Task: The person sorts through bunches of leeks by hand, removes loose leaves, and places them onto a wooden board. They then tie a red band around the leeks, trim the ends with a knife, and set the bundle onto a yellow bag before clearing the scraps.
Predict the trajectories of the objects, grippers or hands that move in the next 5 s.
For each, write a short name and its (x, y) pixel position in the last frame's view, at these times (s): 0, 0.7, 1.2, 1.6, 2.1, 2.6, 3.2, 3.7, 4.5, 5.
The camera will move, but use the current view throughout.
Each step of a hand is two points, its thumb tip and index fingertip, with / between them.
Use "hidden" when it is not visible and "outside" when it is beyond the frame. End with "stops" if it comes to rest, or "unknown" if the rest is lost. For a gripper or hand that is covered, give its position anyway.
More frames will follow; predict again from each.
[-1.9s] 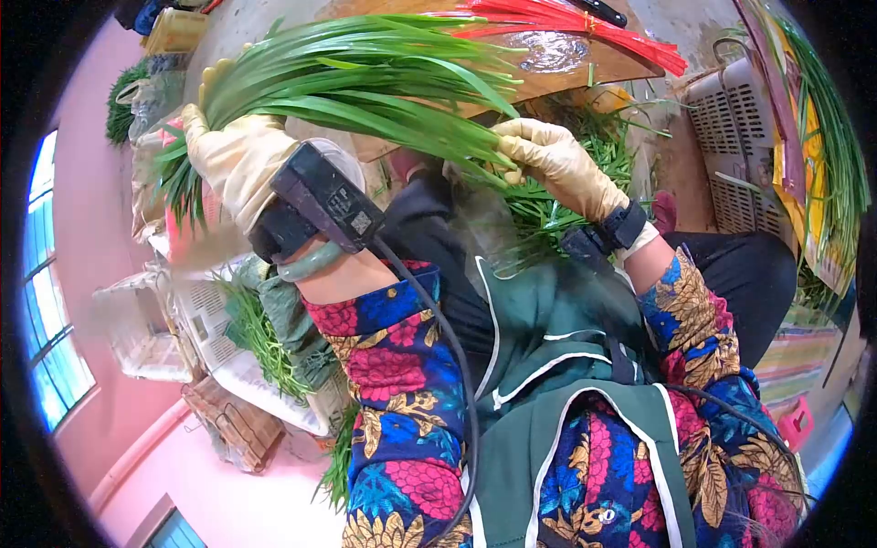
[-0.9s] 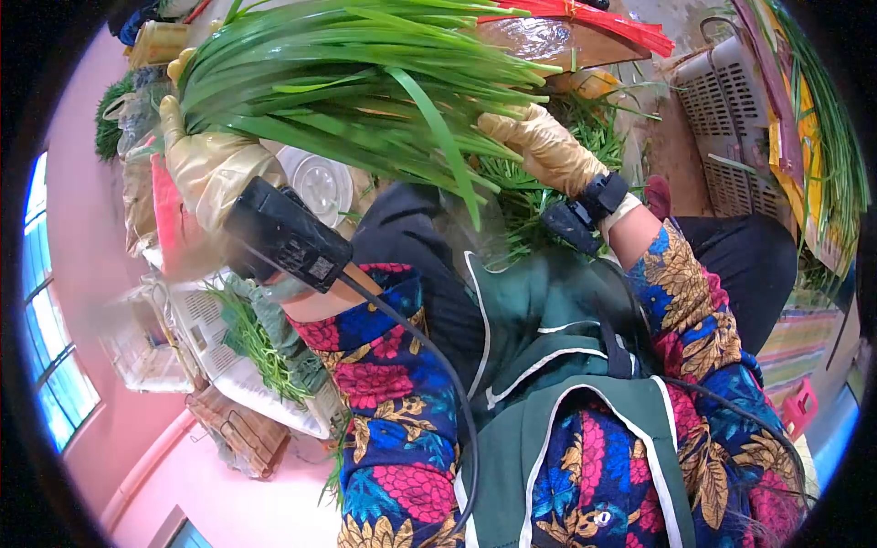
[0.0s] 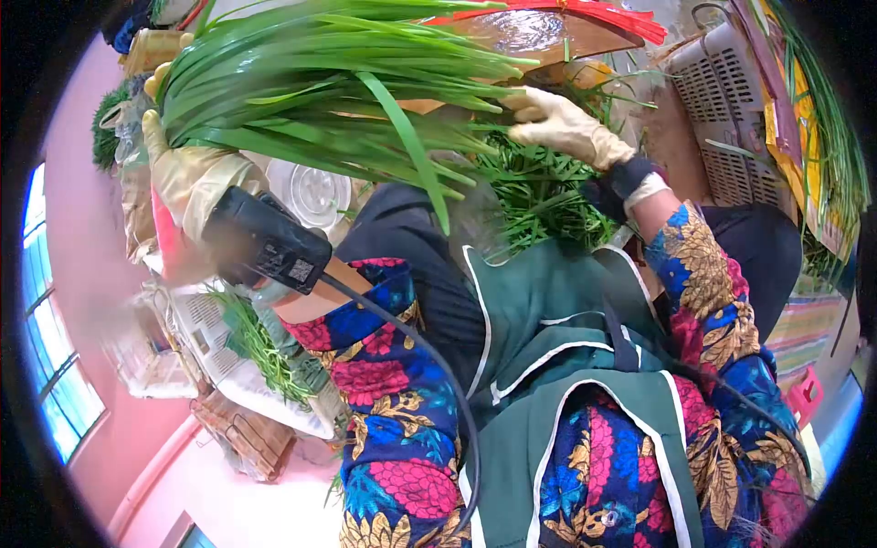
bunch of green leeks: (322, 85) (333, 76) (331, 84) (325, 85) (328, 87) (329, 87) (330, 87) (305, 83) (299, 50) outside
left hand: (150, 95)/(164, 65) (145, 95)/(151, 70) (153, 100)/(155, 79) (151, 105)/(149, 89) (152, 106)/(153, 90) (151, 110)/(157, 89) (154, 116)/(167, 93) (136, 120)/(150, 94) (159, 23)/(201, 7) outside
right hand: (515, 134)/(504, 98) (519, 99)/(487, 89) (511, 124)/(502, 121) (524, 91)/(505, 81) (528, 93)/(515, 95) (525, 130)/(479, 102) (515, 116)/(506, 114) (516, 69)/(502, 59) (516, 62)/outside (460, 118)/outside

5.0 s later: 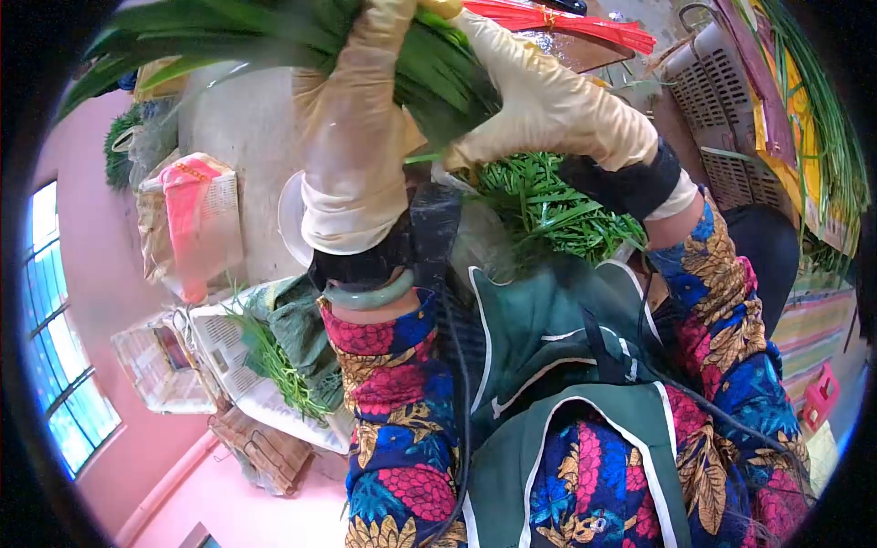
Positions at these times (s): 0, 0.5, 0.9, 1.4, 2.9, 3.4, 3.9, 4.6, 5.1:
bunch of green leeks: (308, 34) (501, 35) (562, 21) (515, 25) (441, 65) (447, 72) (441, 76) (444, 70) (453, 76)
left hand: outside (488, 0)/outside (395, 61)/(387, 59) (441, 34)/(495, 47) (447, 100)/(481, 99) (457, 130)/(514, 108) (476, 140)/(508, 111) (536, 134)/(537, 129) (504, 122)/(525, 107)
right hand: (449, 164)/outside (451, 61)/outside outside outside (491, 102)/(475, 123) (523, 93)/(520, 108) (521, 26)/(511, 42) (483, 99)/(482, 89) (496, 105)/(509, 110)

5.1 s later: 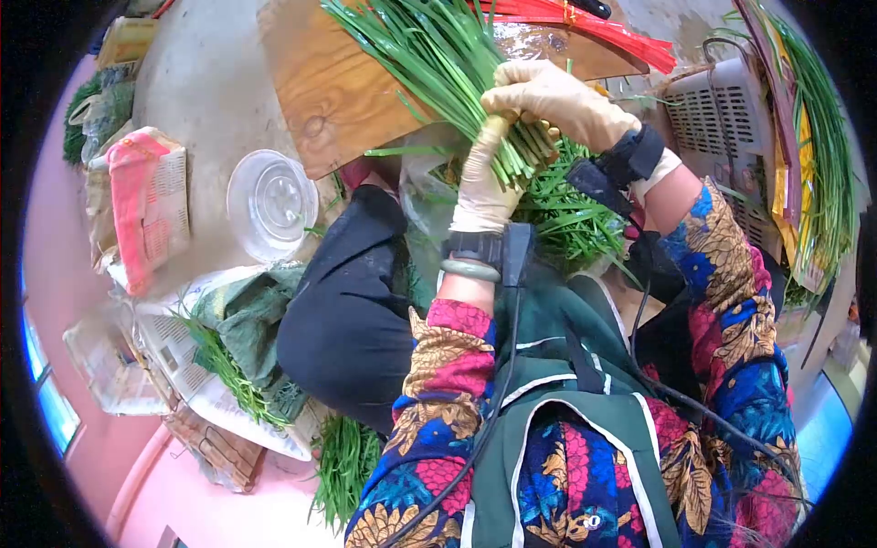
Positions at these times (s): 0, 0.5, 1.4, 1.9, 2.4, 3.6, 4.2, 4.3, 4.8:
bunch of green leeks: (441, 62) (443, 71) (447, 57) (452, 61) (457, 62) (467, 63) (467, 63) (463, 63) (469, 58)
left hand: (494, 121)/(516, 105) (486, 111)/(514, 102) (481, 113)/(528, 94) (470, 107)/(526, 89) (479, 104)/(535, 84) (500, 101)/(533, 76) (469, 96)/(518, 69) (463, 91)/(515, 62) (502, 91)/(531, 71)
right hand: (486, 101)/(499, 107) (510, 89)/(514, 104) (528, 134)/(529, 138) (525, 129)/(528, 156) (530, 125)/(532, 158) (561, 142)/(565, 149) (644, 189)/(645, 188) (621, 235)/(621, 227) (555, 146)/(562, 122)

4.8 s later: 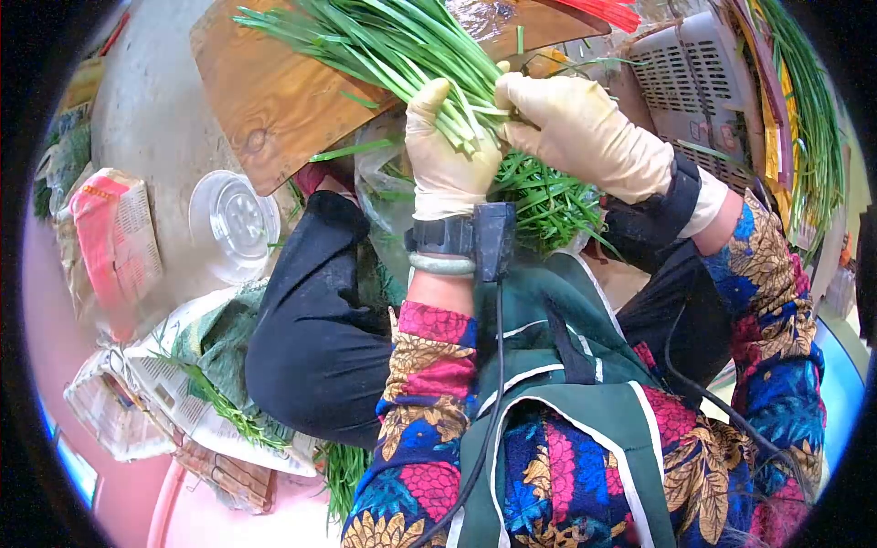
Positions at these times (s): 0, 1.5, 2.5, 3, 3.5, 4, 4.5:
bunch of green leeks: (395, 48) (387, 37) (398, 36) (386, 47) (383, 49) (371, 50) (368, 52)
few loose leek stalks: hidden hidden hidden (450, 94) (457, 124) (483, 156) hidden
left hand: (434, 78)/(467, 50) (466, 80)/(482, 61) (449, 73)/(491, 46) (431, 74)/(472, 50) (436, 82)/(469, 57) (431, 88)/(449, 69) (423, 104)/(456, 77)
right hand: (504, 129)/(508, 102) (494, 138)/(505, 122) (481, 123)/(475, 144) (508, 167)/(522, 185) (511, 187)/(521, 206) (591, 225)/(610, 252) unknown

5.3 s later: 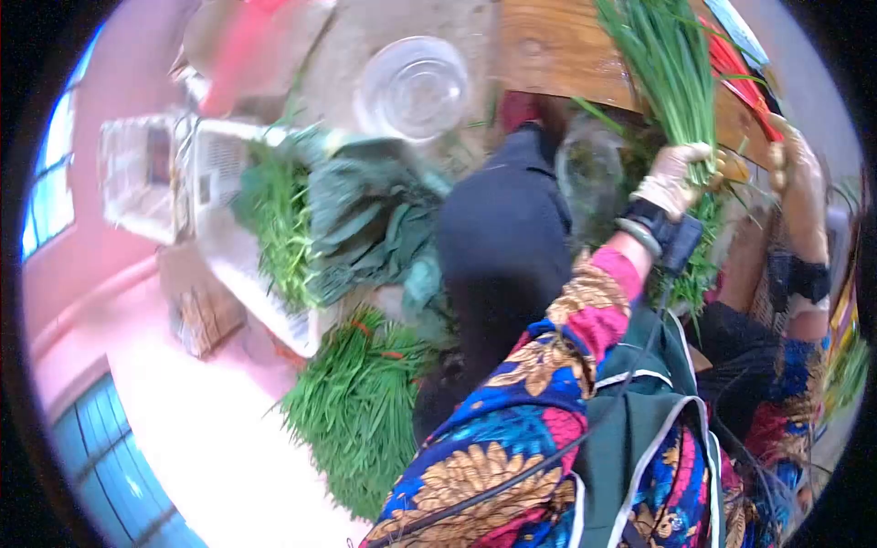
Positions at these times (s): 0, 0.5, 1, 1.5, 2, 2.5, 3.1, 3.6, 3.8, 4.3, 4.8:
bunch of green leeks: (669, 68) (654, 43) (670, 53) (692, 80) (692, 71) (702, 79) (700, 79) (708, 89) (702, 85) stops
few loose leek stalks: (422, 143) (213, 223) hidden hidden hidden hidden hidden hidden hidden hidden hidden
left hand: (703, 147)/(712, 149) (719, 127)/(723, 129) (697, 128)/(703, 130) (694, 144)/(710, 146) (700, 136)/(716, 144) (709, 133)/(719, 134) (705, 131)/(712, 134) (705, 132)/(710, 130) (703, 138)/(700, 131) stops
right hand: (785, 133)/(766, 116) (252, 215)/(267, 191) (768, 98)/(763, 101) (717, 144)/(699, 141) (714, 151)/(697, 145) (720, 157)/(713, 139) (720, 156)/(712, 139) (734, 162)/(722, 139) stops

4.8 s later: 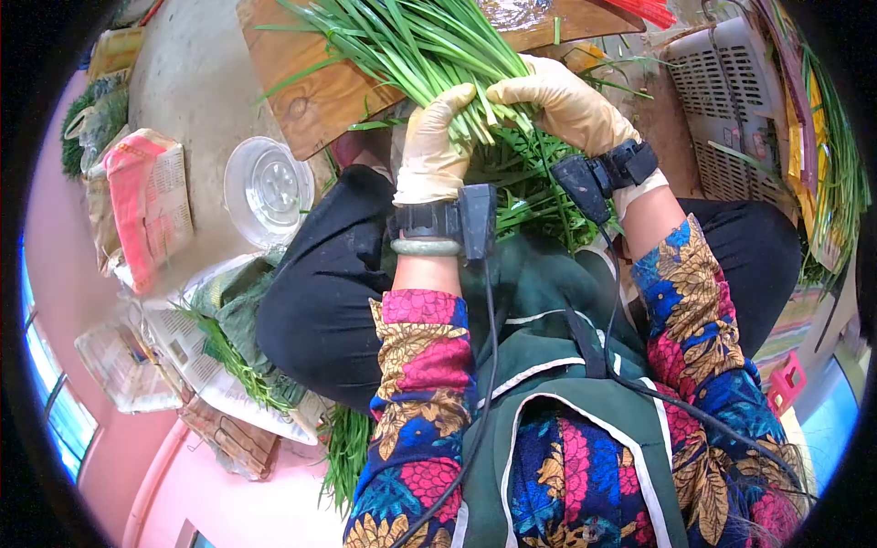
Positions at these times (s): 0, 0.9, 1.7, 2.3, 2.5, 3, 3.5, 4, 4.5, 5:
bunch of green leeks: (418, 44) (422, 40) (418, 50) (415, 44) (399, 41) (392, 39) (396, 40) (385, 36) (366, 36) (342, 49)
single thin leek stalk: hidden hidden hidden hidden hidden hidden (422, 51) (386, 56) hidden hidden
left hand: (463, 87)/(464, 74) (459, 71)/(460, 54) (451, 89)/(472, 72) (450, 80)/(489, 58) (453, 79)/(482, 63) (454, 79)/(467, 78) (448, 75)/(459, 66) (435, 65)/(465, 44) (458, 67)/(465, 61) (429, 105)/(444, 98)
right hand: (495, 95)/(473, 77) (495, 104)/(470, 82) (486, 84)/(460, 79) (499, 90)/(530, 134) (509, 102)/(504, 62) (495, 118)/(478, 101) (489, 99)/(487, 87) (484, 104)/(487, 92) unknown

